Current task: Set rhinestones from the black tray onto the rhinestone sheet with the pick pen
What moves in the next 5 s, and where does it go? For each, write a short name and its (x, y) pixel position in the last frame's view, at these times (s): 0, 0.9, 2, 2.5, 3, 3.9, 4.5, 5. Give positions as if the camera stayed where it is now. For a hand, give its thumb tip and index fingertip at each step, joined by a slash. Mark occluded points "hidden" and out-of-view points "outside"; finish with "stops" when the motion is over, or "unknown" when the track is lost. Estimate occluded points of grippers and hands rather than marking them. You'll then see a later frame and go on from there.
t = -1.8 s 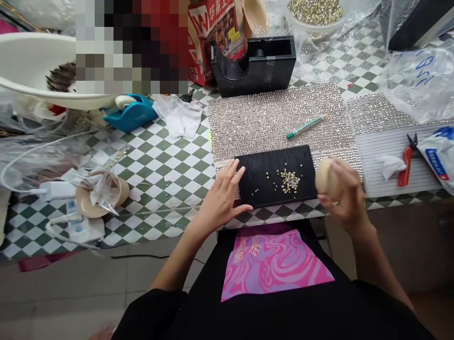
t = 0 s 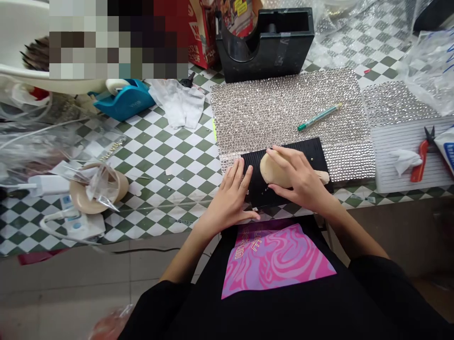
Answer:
beige fabric-covered round pad: (277, 168) (379, 176) (360, 186) (296, 174) (275, 175) (285, 173) (296, 171) (270, 186)
left hand: (263, 220)/(252, 167) (328, 198)/(324, 191) (273, 190)/(277, 169) (270, 216)/(257, 170) (271, 213)/(255, 169) (270, 210)/(256, 170) (270, 209)/(256, 169) (269, 207)/(257, 163)

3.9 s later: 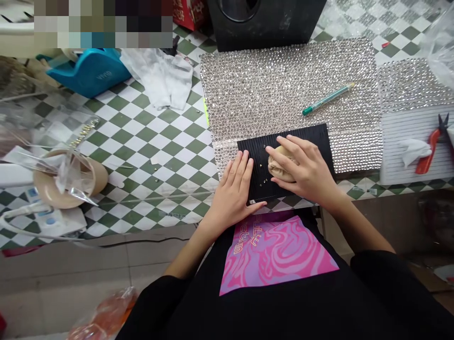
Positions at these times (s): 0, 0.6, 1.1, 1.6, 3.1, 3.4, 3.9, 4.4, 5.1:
beige fabric-covered round pad: (285, 163) (299, 161) (270, 177) (170, 151) stops
black grooved tray: (286, 162) (286, 162) (286, 162) (286, 162) (295, 164) (293, 133) (284, 87) (283, 90) (282, 93)
green pick pen: (327, 99) (327, 99) (327, 99) (328, 99) (363, 168) (367, 130) (350, 82) (343, 86) (388, 61)
left hand: (268, 203)/(254, 160) (268, 202)/(254, 159) (270, 203)/(257, 152) (181, 151)/(173, 136) (263, 200)/(251, 198) (258, 170)/(246, 154) (246, 122)/(238, 108) (241, 121)/(241, 106) (265, 140)/(268, 138)
right hand: (274, 177)/(267, 151) (285, 175)/(283, 148) (265, 193)/(255, 166) (340, 94)/(333, 87) (339, 171)/(349, 155) (341, 135)/(347, 121) (323, 89)/(331, 74) (321, 95)/(327, 81) (354, 70)/(361, 57)

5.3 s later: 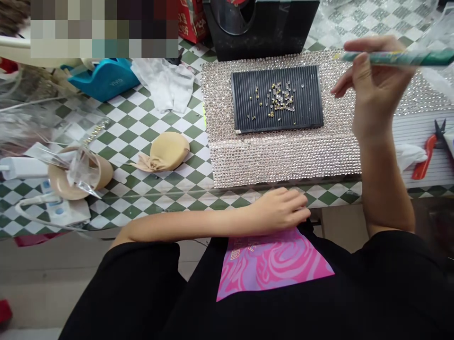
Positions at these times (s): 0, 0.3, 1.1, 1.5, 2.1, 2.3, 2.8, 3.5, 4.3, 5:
green pick pen: (394, 58) (343, 86) (380, 111) (353, 134) (366, 116) (349, 99) (337, 100) (347, 140) (334, 97) (346, 141)
left hand: (306, 217)/(301, 212) (305, 226)/(305, 224) (299, 224)/(299, 224) (300, 225)/(301, 226) (300, 181)/(321, 168) stops
right hand: (359, 53)/(344, 52) (309, 96)/(310, 92) (341, 109)/(340, 113) (324, 132)/(322, 135) (331, 115)/(328, 112) (318, 99)/(312, 100) (310, 100)/(306, 101) (321, 135)/(314, 136) (302, 96)/(301, 101) (319, 136)/(313, 135)

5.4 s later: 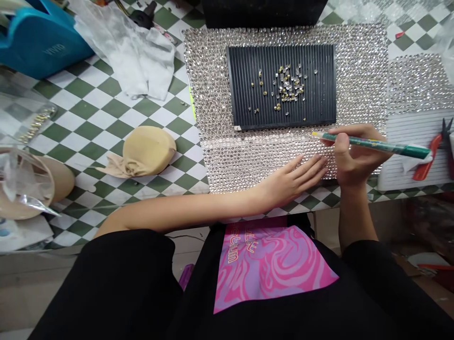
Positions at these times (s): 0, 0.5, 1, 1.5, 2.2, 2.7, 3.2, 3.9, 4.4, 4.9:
green pick pen: (372, 144) (388, 136) (362, 142) (353, 145) (349, 150) (346, 147) (351, 148) (356, 148) (357, 151) (360, 153)
left hand: (305, 186)/(327, 170) (306, 185)/(327, 170) (313, 174)/(313, 164) (292, 126)/(295, 124) (296, 129)/(300, 123) (294, 120)/(300, 118) (293, 121)/(301, 118) (293, 120)/(302, 116) (292, 120)/(302, 118) (301, 137)/(308, 128)
right hand: (339, 133)/(331, 131) (352, 126)/(342, 125) (333, 135)/(330, 128) (326, 139)/(323, 133) (325, 144)/(319, 139) (325, 141)/(319, 135) (327, 141)/(320, 136) (329, 142)/(324, 134) (329, 144)/(324, 139) (329, 146)/(323, 141)

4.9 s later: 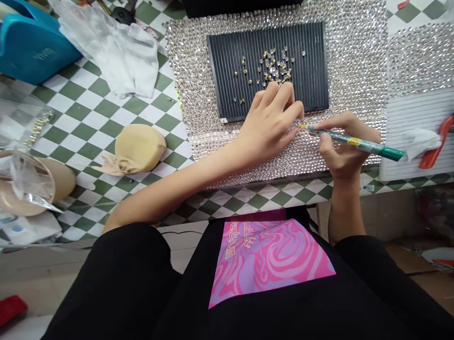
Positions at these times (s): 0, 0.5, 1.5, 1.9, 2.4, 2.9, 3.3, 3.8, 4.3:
green pick pen: (352, 141) (353, 142) (351, 143) (350, 143) (353, 143) (349, 142) (352, 143) (362, 133) (341, 125)
left hand: (292, 128)/(298, 118) (293, 124)/(303, 118) (291, 122)/(309, 112) (291, 123)/(309, 112) (292, 123)/(309, 114) (291, 122)/(308, 112) (294, 123)/(311, 109) (297, 124)/(314, 107) (308, 132)/(329, 110)
right hand: (320, 136)/(312, 130) (321, 136)/(313, 131) (321, 136)/(313, 131) (320, 136)/(313, 132) (323, 135)/(314, 132) (320, 136)/(312, 132) (324, 137)/(316, 132) (339, 124)/(341, 104) (317, 137)/(309, 130)

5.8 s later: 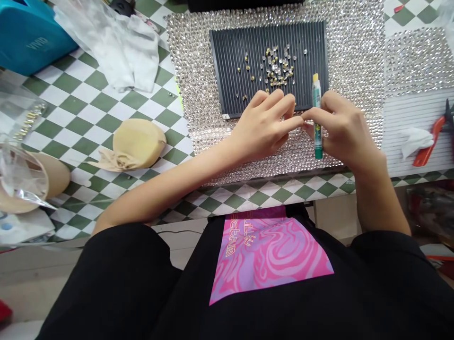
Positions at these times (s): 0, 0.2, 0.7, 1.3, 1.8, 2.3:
green pick pen: (317, 116) (318, 116) (317, 116) (330, 112) (327, 119) (326, 121)
right hand: (306, 122)/(304, 123) (304, 123)/(303, 122) (304, 124)/(304, 120) (317, 120)/(309, 116) (308, 124)/(306, 121) (306, 123)/(303, 122)

